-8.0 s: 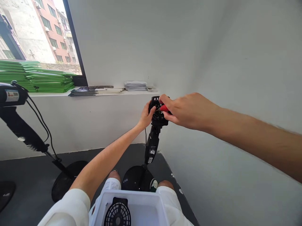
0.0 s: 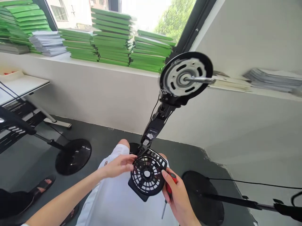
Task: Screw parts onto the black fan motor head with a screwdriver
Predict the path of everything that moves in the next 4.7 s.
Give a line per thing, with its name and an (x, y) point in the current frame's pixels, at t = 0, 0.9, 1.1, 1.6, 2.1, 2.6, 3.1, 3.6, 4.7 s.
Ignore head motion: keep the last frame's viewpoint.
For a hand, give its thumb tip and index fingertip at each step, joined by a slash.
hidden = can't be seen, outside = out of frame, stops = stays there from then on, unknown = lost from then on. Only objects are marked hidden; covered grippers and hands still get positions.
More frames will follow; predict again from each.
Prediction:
red-handled screwdriver: (168, 190) (182, 176) (207, 173) (248, 167) (239, 106) (224, 96) (219, 95) (215, 105) (212, 108)
black round slotted motor cover: (147, 174) (151, 184) (162, 173) (188, 131) (195, 83) (189, 80) (187, 80) (187, 80) (182, 82)
left hand: (134, 165)/(140, 160) (166, 167)/(159, 166) (159, 163)/(154, 153) (171, 133)/(159, 132) (185, 76)/(174, 72) (174, 68)/(174, 62) (183, 70)/(179, 50) (183, 66)/(180, 48) (185, 67)/(178, 57)
right hand: (162, 167)/(160, 175) (166, 173)/(163, 170) (192, 161)/(180, 153) (214, 146)/(207, 131) (220, 83)/(213, 84) (208, 80)/(211, 71) (206, 81)/(209, 70) (214, 76)/(208, 67) (211, 78)/(207, 69)

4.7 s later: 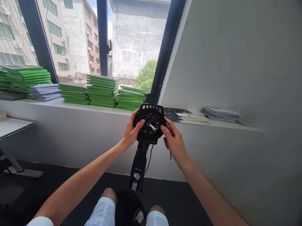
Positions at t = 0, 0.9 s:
red-handled screwdriver: (170, 147) outside
left hand: (144, 119)/(141, 110) (111, 177)/(115, 165)
right hand: (162, 125)/(161, 117) outside

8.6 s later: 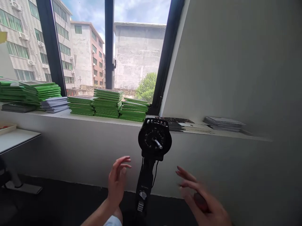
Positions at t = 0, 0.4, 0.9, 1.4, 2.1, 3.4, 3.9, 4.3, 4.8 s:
red-handled screwdriver: hidden (178, 149) (178, 144) (175, 137) (175, 144) (197, 136) (186, 139) (191, 144) (186, 143)
black round slotted motor cover: (155, 139) (155, 138) (159, 137) (158, 136) (157, 134) (157, 134) (156, 133) stops
left hand: (124, 167)/(126, 159) (149, 132)/(146, 117) (151, 126)/(155, 116) (149, 124)/(152, 115) (152, 130)/(153, 116) (160, 135)/(161, 134) stops

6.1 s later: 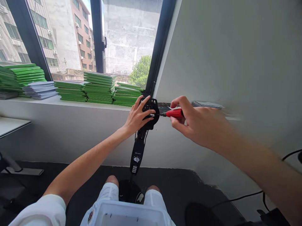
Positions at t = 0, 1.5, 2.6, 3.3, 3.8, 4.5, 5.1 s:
left hand: (152, 117)/(154, 113) (151, 117)/(146, 96) stops
right hand: (170, 115)/(173, 108) (171, 111)/(178, 109) (172, 111)/(177, 107) (172, 108)/(183, 108) (171, 112)/(178, 109) (173, 108)/(183, 108) (172, 111)/(183, 111)

